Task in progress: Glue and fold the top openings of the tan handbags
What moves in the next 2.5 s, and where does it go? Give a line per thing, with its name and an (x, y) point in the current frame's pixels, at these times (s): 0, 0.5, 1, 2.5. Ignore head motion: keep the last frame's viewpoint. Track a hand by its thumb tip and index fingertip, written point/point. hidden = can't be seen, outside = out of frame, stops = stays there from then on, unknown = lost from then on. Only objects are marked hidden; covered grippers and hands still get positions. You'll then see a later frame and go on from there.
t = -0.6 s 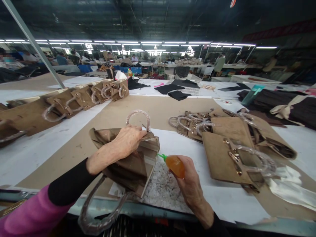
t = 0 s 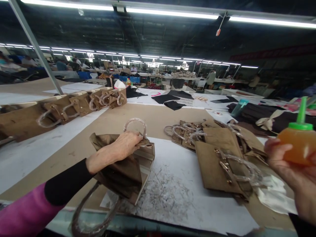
amber glue bottle with green nozzle: (214, 176) (256, 179) (237, 178) (180, 125)
tan handbag with wrapped handles: (126, 168) (132, 137) (148, 167) (148, 158)
left hand: (138, 144)/(141, 144) (146, 124)/(148, 125) (173, 213)/(176, 216) (143, 146)/(138, 144)

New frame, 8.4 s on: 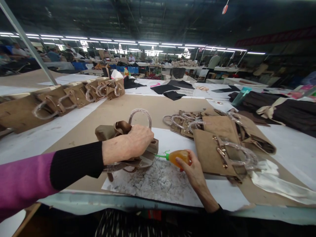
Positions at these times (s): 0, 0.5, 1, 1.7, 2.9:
amber glue bottle with green nozzle: (178, 158) (177, 159) (178, 162) (173, 168) (172, 178)
tan handbag with wrapped handles: (129, 150) (127, 154) (127, 157) (126, 162) (125, 163)
left hand: (144, 143)/(145, 141) (139, 149)/(141, 145) unknown
right hand: (178, 157)/(183, 153) (176, 157)/(180, 153) (177, 160)/(179, 157) (174, 164)/(173, 162) (173, 173)/(171, 171)

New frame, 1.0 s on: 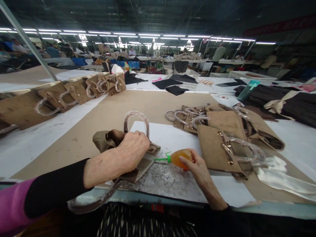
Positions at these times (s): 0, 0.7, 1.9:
amber glue bottle with green nozzle: (181, 159) (177, 164) (176, 174)
right hand: (181, 156)/(182, 153) (178, 161)/(177, 158) (177, 170)/(175, 167)

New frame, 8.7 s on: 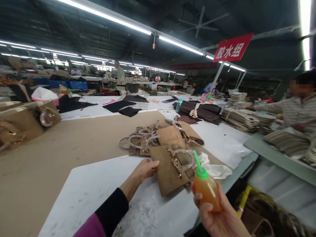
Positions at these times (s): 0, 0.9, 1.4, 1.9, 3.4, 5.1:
amber glue bottle with green nozzle: (206, 190) (205, 190) (166, 181) (169, 159) (121, 155) (136, 169)
tan handbag with wrapped handles: (169, 169) (128, 201) (104, 236) outside outside outside
left hand: (159, 162)/(156, 160) (107, 189)/(113, 174) (97, 181)/(105, 170) (106, 188)/(126, 170) outside (54, 202)/(65, 190)
right hand: (216, 187)/(204, 177) (216, 189)/(196, 175) (173, 175)/(163, 171) (175, 153)/(159, 153) (124, 146)/(121, 145) (143, 156)/(132, 159)

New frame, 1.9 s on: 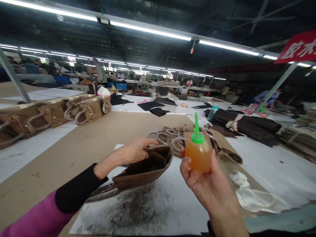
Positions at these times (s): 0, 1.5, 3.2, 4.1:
amber glue bottle with green nozzle: (198, 153) (159, 139) (168, 152) (185, 163)
tan handbag with wrapped handles: (144, 168) (115, 162) (114, 170) (112, 188)
left hand: (147, 157)/(160, 152) (94, 144)/(94, 143) (121, 153)/(124, 150) (131, 160)/(135, 157)
right hand: (205, 150)/(190, 145) (164, 132)/(159, 133) (176, 143)/(166, 144) (183, 167)/(191, 151)

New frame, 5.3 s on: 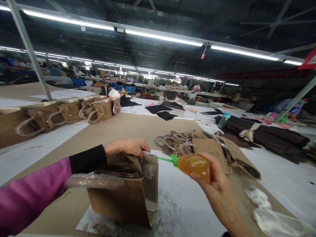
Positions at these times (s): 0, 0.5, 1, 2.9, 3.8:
amber glue bottle with green nozzle: (194, 167) (194, 171) (192, 172) (188, 196) (186, 208)
tan handbag with wrapped handles: (126, 188) (127, 189) hidden hidden (125, 210)
right hand: (192, 171)/(199, 155) (192, 175)/(198, 160) (191, 175)/(195, 160) (185, 199)/(189, 184) (188, 207)/(187, 195)

